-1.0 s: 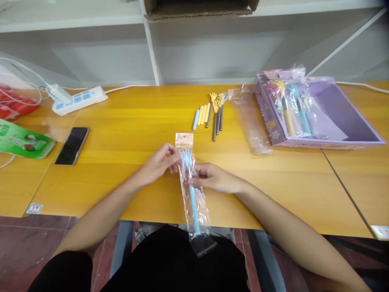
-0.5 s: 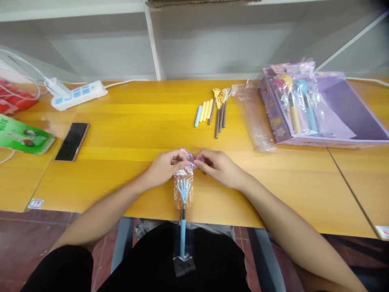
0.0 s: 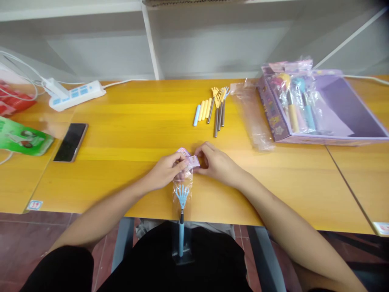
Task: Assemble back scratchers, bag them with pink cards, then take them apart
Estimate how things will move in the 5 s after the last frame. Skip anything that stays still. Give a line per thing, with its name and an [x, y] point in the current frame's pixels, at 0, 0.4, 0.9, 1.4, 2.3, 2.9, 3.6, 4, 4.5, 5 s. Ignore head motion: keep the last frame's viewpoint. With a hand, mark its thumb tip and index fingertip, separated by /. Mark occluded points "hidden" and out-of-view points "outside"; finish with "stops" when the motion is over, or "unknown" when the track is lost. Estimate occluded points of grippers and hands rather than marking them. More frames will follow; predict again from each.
assembled blue back scratcher: [182, 219] [182, 219] [183, 218] [184, 218] [185, 218] [185, 218] [185, 218] [186, 219] [188, 219] [190, 222]
clear plastic bag: [182, 213] [182, 213] [183, 212] [185, 213] [186, 213] [186, 212] [186, 212] [186, 214] [189, 214] [190, 217]
pink card: [193, 162] [200, 155] [192, 160] [192, 159] [189, 164] [191, 168] [191, 171] [191, 173] [193, 173] [193, 178]
left hand: [190, 161]/[185, 168] [189, 156]/[183, 167] [181, 150]/[190, 165] [194, 176]/[195, 167] [195, 175]/[194, 169] [192, 171]/[192, 160] [190, 170]/[192, 168] [189, 171]/[192, 170] [193, 179]/[193, 168] [192, 179]/[191, 171]
right hand: [194, 169]/[196, 158] [203, 153]/[205, 147] [194, 163]/[197, 158] [196, 160]/[198, 155] [193, 168]/[188, 161] [196, 159]/[191, 148] [196, 157]/[193, 151] [195, 157]/[193, 150] [193, 167]/[191, 163] [198, 182]/[192, 177]

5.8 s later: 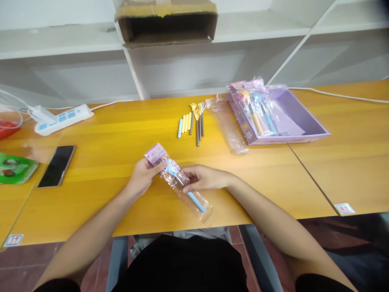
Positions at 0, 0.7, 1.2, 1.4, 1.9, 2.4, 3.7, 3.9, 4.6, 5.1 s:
assembled blue back scratcher: [185, 188] [280, 86] [262, 108] [267, 114] stops
clear plastic bag: [179, 182] [280, 76] [259, 102] [265, 109] stops
pink card: [156, 153] [280, 42] [255, 85] stops
blue scratcher handle: [180, 128] [180, 128] [180, 128] [180, 128] [180, 128] [172, 128] [174, 162] stops
blue claw with telescopic metal rod: [202, 121] [202, 121] [202, 121] [202, 121] [207, 122] [214, 106] [217, 149] stops
left hand: [168, 163]/[165, 160] [162, 169]/[157, 167] [165, 172]/[160, 170] [165, 171]/[161, 170] [174, 163]/[173, 165] [166, 135]/[166, 132] [161, 167]/[163, 165] [162, 166]/[163, 165] [158, 166]/[160, 162] [161, 168]/[168, 162]
right hand: [183, 195]/[184, 186] [272, 103]/[274, 96] [251, 115]/[247, 112] [207, 123]/[210, 125] [203, 124]/[208, 128] [211, 111]/[212, 117] [220, 137]/[213, 146] [217, 139]/[211, 148] [213, 140]/[211, 151] [217, 138]/[211, 148]

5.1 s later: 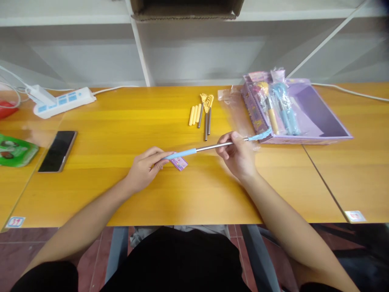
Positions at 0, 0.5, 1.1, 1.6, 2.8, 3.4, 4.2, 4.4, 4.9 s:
blue scratcher handle: [182, 154] [182, 156] [185, 165] [187, 168] [186, 168] [185, 168] [184, 169] [185, 170] [176, 170]
blue claw with telescopic metal rod: [231, 144] [230, 145] [227, 155] [226, 163] [218, 157] [214, 159] [212, 161] [214, 162] [209, 161]
left hand: [167, 160]/[175, 155] [167, 162]/[177, 156] [175, 170]/[182, 166] [177, 171]/[185, 168] [178, 173]/[173, 174] [180, 173]/[172, 173] [179, 174]/[171, 174] [179, 176]/[172, 176] [174, 172]/[176, 170]
right hand: [232, 131]/[222, 143] [226, 136]/[215, 147] [212, 148]/[189, 153] [202, 156]/[178, 161] [227, 139]/[207, 150] [221, 141]/[203, 156] [219, 146]/[199, 161] [219, 147]/[199, 160] [202, 169]/[212, 135]

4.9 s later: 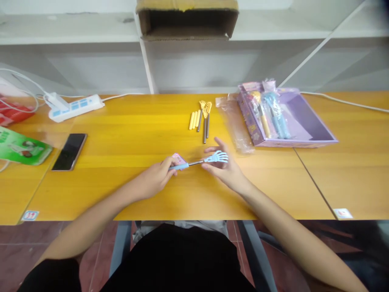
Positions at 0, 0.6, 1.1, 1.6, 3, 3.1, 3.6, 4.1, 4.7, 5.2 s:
blue scratcher handle: [179, 167] [174, 191] [125, 173] [123, 183] [175, 194] [174, 192] [177, 192] [145, 187] [126, 187] [127, 188]
blue claw with telescopic metal rod: [207, 160] [205, 193] [215, 173] [218, 180] [200, 195] [199, 195] [203, 193] [209, 186] [222, 185] [223, 185]
left hand: [176, 170]/[178, 168] [169, 192]/[169, 189] [119, 174]/[121, 172] [122, 184]/[121, 181] [173, 198]/[177, 194] [172, 194]/[173, 192] [174, 193]/[172, 190] [145, 187]/[144, 185] [129, 187]/[128, 186] [131, 189]/[133, 186]
right hand: [201, 167]/[210, 137] [215, 195]/[205, 187] [290, 182]/[274, 173] [289, 186]/[284, 178] [209, 198]/[202, 194] [210, 196]/[201, 192] [206, 194]/[202, 186] [250, 190]/[243, 184] [288, 189]/[284, 184] [291, 191]/[286, 187]

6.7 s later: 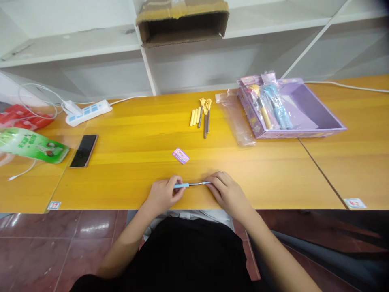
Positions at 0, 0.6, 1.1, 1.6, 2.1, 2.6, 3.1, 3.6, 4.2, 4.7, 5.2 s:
blue scratcher handle: [180, 186] [154, 180] [132, 181] [133, 180] [170, 187] [173, 186] [173, 183] [164, 140] [165, 144] [174, 154] [186, 156]
blue claw with telescopic metal rod: [204, 183] [212, 177] [224, 179] [225, 176] [206, 183] [197, 184] [195, 177] [174, 123] [175, 125] [185, 130] [202, 132]
clear plastic bag: [236, 119] [236, 119] [236, 119] [236, 119] [236, 119] [236, 119] [236, 119] [234, 115] [237, 104] [168, 145] [174, 149]
left hand: [183, 188]/[180, 184] [157, 180]/[152, 178] [139, 181]/[132, 180] [139, 181]/[132, 181] [174, 189]/[166, 191] [178, 189]/[172, 187] [175, 184]/[175, 183] [166, 137]/[162, 140] [166, 142]/[163, 145] [182, 159]/[182, 162] [187, 166]/[185, 169]
right hand: [209, 184]/[204, 182] [250, 178]/[243, 176] [292, 179]/[287, 179] [292, 178]/[287, 174] [228, 184]/[219, 181] [205, 185]/[199, 183] [208, 181]/[202, 173] [238, 126]/[246, 124] [234, 119]/[237, 121] [184, 159]/[184, 158] [190, 144]/[189, 149]

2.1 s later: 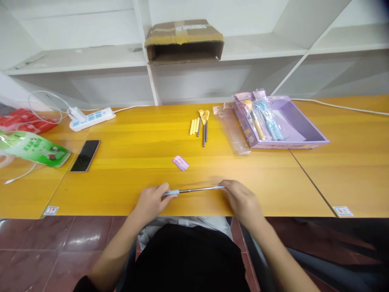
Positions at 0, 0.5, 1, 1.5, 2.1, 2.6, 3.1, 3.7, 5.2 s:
blue scratcher handle: [170, 193] [174, 192] [173, 189] [166, 147] [166, 151] [176, 160] [187, 162] [202, 158] [192, 159]
blue claw with telescopic metal rod: [205, 189] [197, 190] [195, 183] [176, 131] [176, 133] [187, 138] [203, 141] [183, 151] [168, 149]
clear plastic bag: [232, 130] [232, 130] [232, 130] [232, 126] [235, 117] [171, 152] [176, 156] [138, 139] [153, 141]
left hand: [175, 195]/[166, 197] [178, 195]/[172, 193] [175, 189]/[175, 189] [168, 144]/[164, 147] [168, 149]/[165, 151] [183, 165]/[182, 168] [188, 172]/[186, 175] [158, 142]/[158, 146] [163, 145]/[162, 147]
right hand: [226, 190]/[218, 187] [204, 192]/[199, 189] [207, 187]/[201, 179] [235, 136]/[243, 135] [231, 129]/[234, 131] [185, 165]/[185, 164] [191, 152]/[190, 156] [194, 157]/[193, 158] [190, 161]/[189, 159]

